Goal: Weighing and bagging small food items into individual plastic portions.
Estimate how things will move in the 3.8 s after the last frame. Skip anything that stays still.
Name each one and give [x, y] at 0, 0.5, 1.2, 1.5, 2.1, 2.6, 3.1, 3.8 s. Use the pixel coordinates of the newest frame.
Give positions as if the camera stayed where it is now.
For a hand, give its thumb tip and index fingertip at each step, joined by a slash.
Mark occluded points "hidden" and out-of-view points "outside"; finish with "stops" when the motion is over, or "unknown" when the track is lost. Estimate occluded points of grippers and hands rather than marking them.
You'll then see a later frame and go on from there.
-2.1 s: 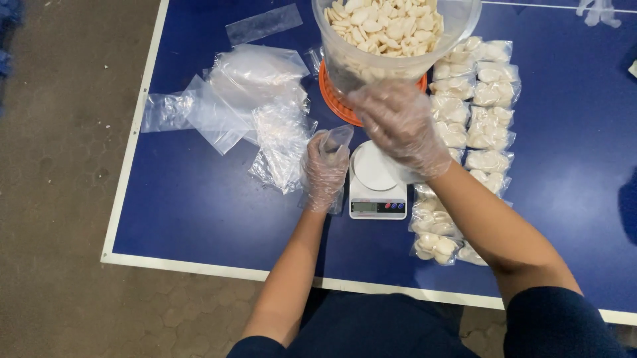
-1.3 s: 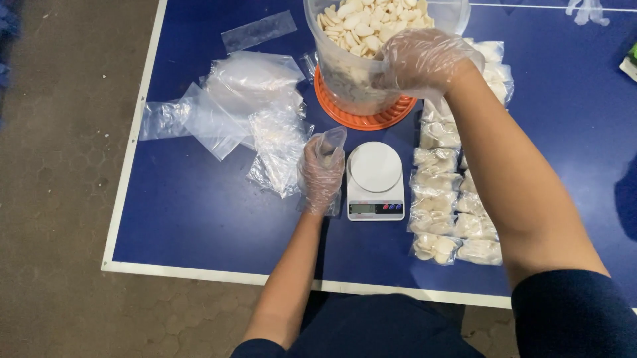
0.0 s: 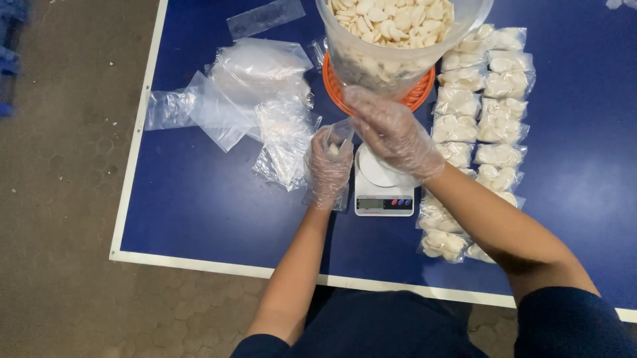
right hand: [351, 120]/[339, 97] [348, 75]/[381, 64] [364, 19]/[365, 30] [378, 8]/[390, 4] [351, 139]/[342, 128] [397, 30]/[389, 25] [383, 50]/[375, 52] [399, 4]/[403, 1]

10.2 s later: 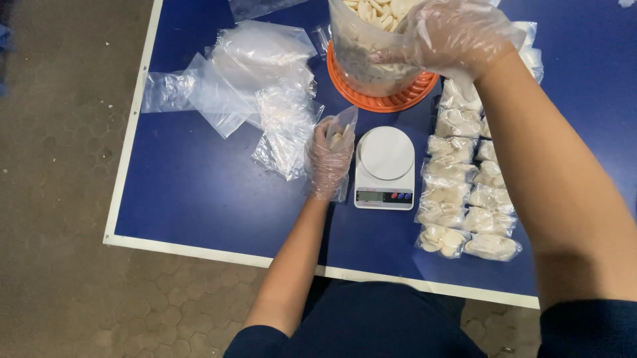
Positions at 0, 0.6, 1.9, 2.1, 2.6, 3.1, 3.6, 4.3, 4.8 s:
left hand: [348, 132]/[332, 122] [347, 131]/[333, 122] [358, 135]/[349, 129] [358, 134]/[346, 121] [354, 136]/[346, 126] [355, 133]/[344, 121] stops
right hand: [371, 55]/[420, 55] [391, 47]/[395, 35] [380, 72]/[376, 48] [381, 68]/[381, 60] [367, 13]/[371, 21] outside [346, 130]/[346, 123] [398, 72]/[393, 63] [391, 26]/[395, 17]

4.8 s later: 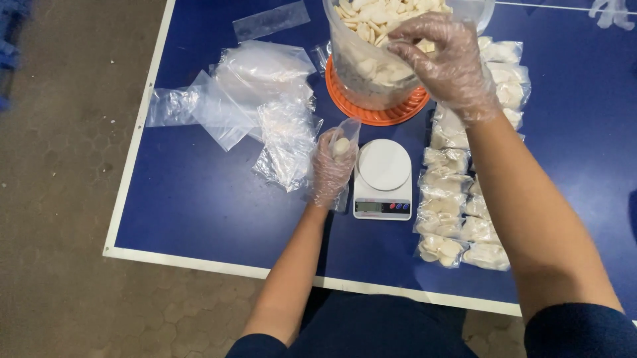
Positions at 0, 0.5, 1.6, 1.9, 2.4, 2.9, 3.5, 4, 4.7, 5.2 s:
small clear plastic bag of cracker slices: [343, 143] [344, 144] [387, 207] [393, 211] [395, 193] [390, 183] [392, 169] [391, 167] [391, 167] [405, 163]
left hand: [355, 143]/[339, 131] [357, 144]/[339, 131] [378, 213]/[368, 167] [394, 195]/[391, 186] [393, 196]/[390, 175] [376, 169]/[378, 159] [372, 164]/[361, 158] [320, 156]/[313, 165] [334, 160]/[330, 167] [364, 188]/[352, 165]
right hand: [386, 45]/[390, 37] [359, 142]/[354, 130] [403, 198]/[394, 196] [425, 181]/[423, 138] [404, 187]/[399, 179] [395, 193]/[389, 169] [422, 167]/[430, 152] [451, 160]/[445, 157] [387, 179]/[404, 138] [407, 168]/[408, 148]

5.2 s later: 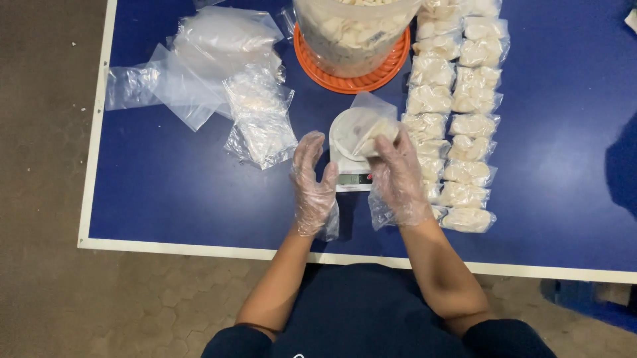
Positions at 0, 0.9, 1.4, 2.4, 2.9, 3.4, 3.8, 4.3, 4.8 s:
small clear plastic bag of cracker slices: [374, 130] [350, 151] [358, 158] [357, 153] [360, 151] [355, 163] [353, 174] [346, 178] [344, 178]
pale oval cracker slice: hidden hidden hidden [377, 151] [378, 158] [380, 165] [381, 171] [381, 172] [388, 157]
left hand: [333, 160]/[321, 137] [355, 168]/[336, 118] [359, 167]/[355, 128] [346, 150]/[342, 134] [351, 149]/[347, 118] [358, 147]/[353, 136] [367, 176]/[358, 163] [359, 180]/[345, 167] [350, 176]/[338, 166]
right hand: [375, 136]/[378, 115] [348, 174]/[352, 142] [354, 168]/[359, 143] [352, 157]/[362, 142] [350, 156]/[362, 146] [347, 164]/[352, 153] [363, 187]/[354, 170] [364, 183]/[360, 181] [368, 170]/[364, 162]

